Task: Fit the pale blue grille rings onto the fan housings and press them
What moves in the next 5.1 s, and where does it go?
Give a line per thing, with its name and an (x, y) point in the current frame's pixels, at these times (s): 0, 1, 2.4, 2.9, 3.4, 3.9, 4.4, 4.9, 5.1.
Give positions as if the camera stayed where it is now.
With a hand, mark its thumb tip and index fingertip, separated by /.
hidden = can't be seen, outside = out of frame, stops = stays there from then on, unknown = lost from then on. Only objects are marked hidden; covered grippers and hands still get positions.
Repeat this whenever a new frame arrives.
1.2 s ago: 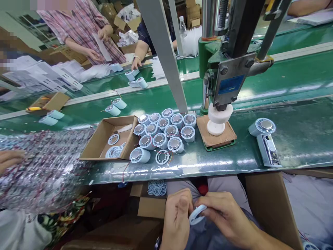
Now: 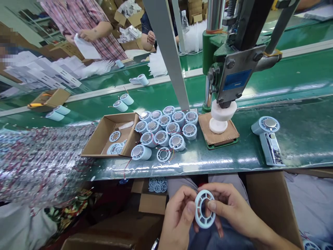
pale blue grille ring: (205, 209) (203, 201) (204, 207) (204, 164) (196, 150) stops
pale blue grille ring: hidden hidden hidden hidden hidden (117, 141) (199, 191) (198, 193) (196, 194)
left hand: (197, 200)/(199, 210) (190, 189)/(197, 203) (207, 213)/(206, 224) (162, 169)/(169, 182) (116, 128)/(113, 126) (112, 137)/(120, 133) (196, 215)/(189, 170) (203, 215)/(190, 175) (201, 216)/(187, 175)
right hand: (205, 206)/(194, 196) (204, 195)/(194, 182) (205, 202)/(194, 192) (206, 167)/(202, 159) (198, 150)/(196, 143) (200, 154)/(196, 147) (204, 192)/(197, 174) (211, 194)/(199, 179) (212, 188)/(197, 178)

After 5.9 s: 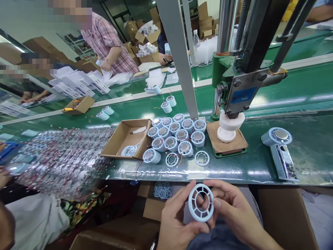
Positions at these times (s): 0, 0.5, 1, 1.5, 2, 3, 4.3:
pale blue grille ring: (201, 203) (201, 206) (202, 210) (195, 212) (199, 201) (195, 197) (206, 185)
pale blue handheld fan: (279, 150) (279, 150) (279, 150) (279, 150) (279, 150) (286, 149) (216, 206)
left hand: (209, 235)/(195, 183) (205, 220)/(199, 189) (204, 219)/(200, 195) (199, 199)/(194, 215) (205, 220)/(193, 184) (202, 210)/(189, 180) (208, 194)/(202, 171)
right hand: (212, 200)/(200, 187) (210, 203)/(204, 185) (212, 205)/(208, 184) (211, 212)/(204, 197) (205, 195)/(206, 170) (275, 149)/(279, 139) (209, 203)/(209, 168)

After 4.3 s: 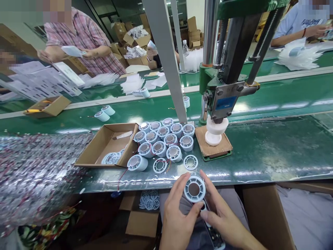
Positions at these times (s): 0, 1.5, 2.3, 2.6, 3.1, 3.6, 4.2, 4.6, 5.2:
pale blue grille ring: (195, 189) (187, 212) (189, 220) (189, 220) (190, 215) (190, 212) (199, 213) (200, 208) (197, 200)
pale blue handheld fan: (204, 210) (205, 222) (207, 227) (207, 227) (207, 229) (207, 228) (212, 235) (216, 232) (212, 224)
left hand: (196, 198)/(191, 175) (180, 178)/(191, 174) (179, 182)/(191, 179) (178, 183)/(190, 180) (176, 183)/(188, 179) (176, 182)/(189, 179) (208, 230)/(196, 187) (191, 208)/(192, 179) (184, 198)/(187, 177)
right hand: (197, 207)/(198, 171) (192, 228)/(185, 181) outside/(184, 184) outside/(184, 184) (198, 249)/(185, 183) (196, 245)/(184, 183) (202, 245)/(193, 179) (208, 243)/(193, 178) (205, 229)/(190, 178)

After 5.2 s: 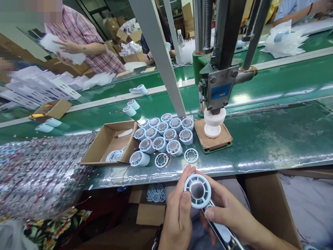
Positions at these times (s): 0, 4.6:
pale blue handheld fan: (209, 212) (282, 125)
left hand: (184, 189)/(187, 169) (197, 166)/(200, 155)
right hand: (204, 217)/(191, 170) (260, 127)/(247, 124)

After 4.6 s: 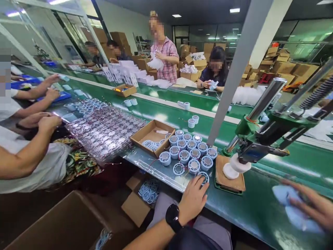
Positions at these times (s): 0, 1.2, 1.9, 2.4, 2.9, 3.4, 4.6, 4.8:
pale blue grille ring: hidden (201, 194) (204, 188) (204, 185) (204, 184) (202, 185) (190, 193) (209, 195)
left hand: (203, 194)/(210, 185) (205, 212)/(202, 188) (208, 211)/(205, 178) (205, 186)/(206, 175) (194, 177)/(190, 171) (200, 187)/(199, 178) (197, 203)/(191, 184) (214, 206)/(209, 186)
right hand: (274, 197)/(263, 186) (208, 195)/(206, 185) (214, 178)/(209, 169) (208, 183)/(200, 171) (208, 183)/(203, 173) (216, 183)/(202, 173) (217, 203)/(222, 185) (211, 202)/(216, 185)

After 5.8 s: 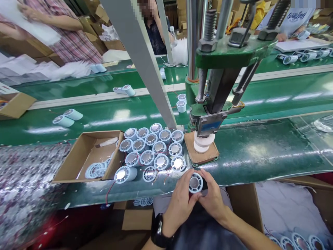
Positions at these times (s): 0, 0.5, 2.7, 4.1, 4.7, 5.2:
pale blue grille ring: (195, 183) (195, 183) hidden (248, 141) stops
pale blue fan housing with wires: (196, 185) (196, 186) hidden (246, 143) stops
pale blue grille ring: hidden hidden (98, 169) (170, 196) (179, 200) (176, 200)
left hand: (197, 191)/(195, 172) (197, 189)/(195, 171) (99, 159)/(98, 163) (162, 192)/(170, 189) (185, 214)/(174, 180) (183, 217)/(172, 180)

